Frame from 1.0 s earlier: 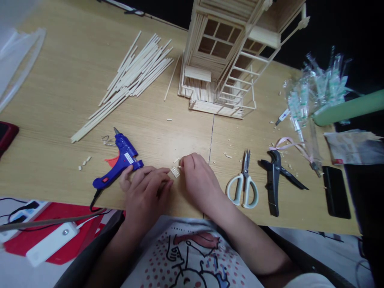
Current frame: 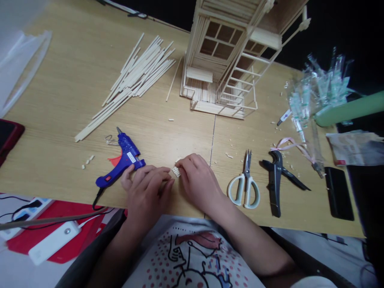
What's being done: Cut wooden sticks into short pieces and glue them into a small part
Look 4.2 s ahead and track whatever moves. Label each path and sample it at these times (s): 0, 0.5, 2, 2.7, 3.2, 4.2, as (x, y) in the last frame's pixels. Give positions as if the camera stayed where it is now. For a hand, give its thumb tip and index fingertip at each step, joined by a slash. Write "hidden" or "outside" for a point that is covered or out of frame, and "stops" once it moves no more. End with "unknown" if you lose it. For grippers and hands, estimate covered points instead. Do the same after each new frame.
white-handled scissors: (245, 179) (245, 179) (245, 179) (245, 179) (247, 170) (230, 181)
small panel of short wooden sticks: (176, 172) (175, 172) (176, 183) stops
right hand: (181, 167)/(176, 166) (183, 167)/(175, 167) (184, 176)/(177, 178) (197, 184)/(195, 188) (243, 180)/(239, 178) (240, 200)/(234, 188)

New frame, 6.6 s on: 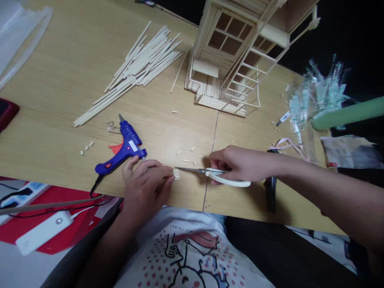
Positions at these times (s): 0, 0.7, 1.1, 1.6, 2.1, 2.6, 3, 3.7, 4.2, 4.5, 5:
white-handled scissors: (211, 174) (218, 175) (220, 175) (219, 173) (213, 169) (212, 168) (214, 169) (213, 169) (215, 168) stops
small panel of short wooden sticks: (176, 174) (178, 171) (179, 168) (179, 167) (178, 167) (178, 166) (179, 162) stops
left hand: (171, 177)/(174, 175) (173, 175)/(172, 172) (174, 166)/(174, 164) (175, 163)/(174, 163) (172, 162)/(171, 163) (173, 162)/(172, 163) (172, 162)/(172, 162) (173, 164)/(171, 163) (175, 164)/(172, 164) stops
right hand: (210, 185)/(222, 174) (215, 189)/(226, 179) (219, 189)/(228, 179) (217, 187)/(227, 177) (211, 178)/(218, 170) (210, 177)/(219, 169) (212, 179)/(220, 168) (215, 177)/(219, 168) (219, 175)/(222, 167) stops

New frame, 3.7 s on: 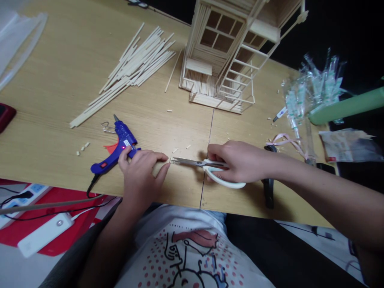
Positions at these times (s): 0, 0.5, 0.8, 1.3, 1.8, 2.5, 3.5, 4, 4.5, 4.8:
white-handled scissors: (208, 166) (210, 165) (209, 166) (211, 167) (213, 170) (212, 171) (212, 173) (212, 172) (217, 173) (225, 167)
small panel of short wooden sticks: (174, 162) (176, 161) (176, 162) (176, 163) (176, 168) (178, 169) stops
left hand: (168, 162)/(167, 161) (170, 162)/(168, 162) (170, 161)/(169, 163) (171, 161)/(169, 163) (170, 162)/(169, 165) (172, 162)/(171, 165) (173, 163)/(171, 167) (174, 166)/(175, 167) stops
right hand: (210, 174)/(214, 165) (214, 172)/(218, 164) (213, 172)/(216, 164) (216, 173)/(217, 163) (218, 177)/(219, 166) (219, 178)/(219, 168) (218, 180)/(219, 170) (218, 180)/(218, 169) (223, 182)/(227, 172) (230, 177)/(237, 168)

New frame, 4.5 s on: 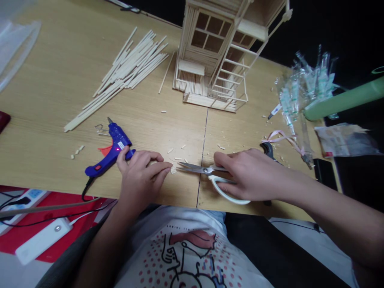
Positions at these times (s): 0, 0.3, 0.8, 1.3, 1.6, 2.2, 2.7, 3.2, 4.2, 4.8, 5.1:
white-handled scissors: (212, 172) (219, 165) (217, 158) stops
short wooden stick piece: (179, 158) (179, 158) (179, 158) (179, 158) (179, 158) (179, 158) (169, 166) (169, 165) (172, 162) hidden hidden
left hand: (169, 166)/(170, 168) (168, 166)/(169, 168) (165, 164)/(166, 166) (165, 164)/(165, 165) (165, 164)/(165, 166) (164, 164)/(165, 165) (165, 164)/(165, 166) (164, 163)/(164, 166) (163, 163)/(163, 166) (163, 163)/(165, 165) (161, 168)/(165, 168)
right hand: (218, 180)/(221, 171) (225, 175)/(231, 166) (219, 167)/(226, 165) (170, 175)/(167, 169) (174, 174)/(169, 170) (184, 159)/(179, 157) (174, 164)/(172, 167) (176, 163)/(172, 166) (179, 161)/(175, 164) (182, 159)/(175, 155) (170, 163)/(166, 165)

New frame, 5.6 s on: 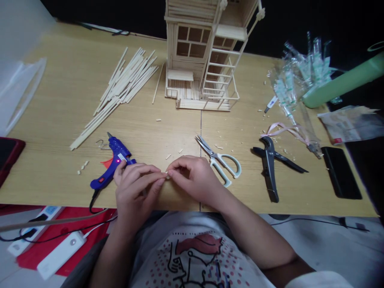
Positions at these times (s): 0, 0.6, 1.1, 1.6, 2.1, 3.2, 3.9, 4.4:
small panel of short wooden sticks: (167, 175) (166, 171) (169, 170) (171, 165) (172, 164) (171, 166) (167, 176) (165, 173)
left hand: (161, 176)/(166, 177) (158, 181)/(164, 179) (159, 184)/(166, 182) (161, 181)/(169, 176) (163, 182)/(170, 174) (163, 181)/(167, 174) (163, 188)/(166, 184) (164, 188)/(166, 181)
right hand: (170, 171)/(166, 176) (171, 168)/(168, 173) (173, 166)/(169, 169) (173, 161)/(171, 163) (171, 160)/(173, 161) (173, 160)/(173, 162) (173, 170)/(170, 175) (171, 168)/(170, 169)

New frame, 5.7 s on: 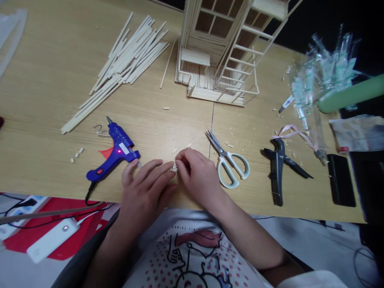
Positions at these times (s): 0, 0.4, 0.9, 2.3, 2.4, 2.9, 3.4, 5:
white-handled scissors: (226, 158) (226, 158) (226, 158) (226, 158) (226, 158) (226, 158) (226, 158) (205, 178)
right hand: (180, 160)/(177, 164) (189, 151)/(184, 152) (183, 173)/(174, 160) (196, 181)/(182, 183) (194, 180)/(182, 183) (196, 181)/(184, 187) (195, 178)/(183, 179) (220, 188)/(206, 177)

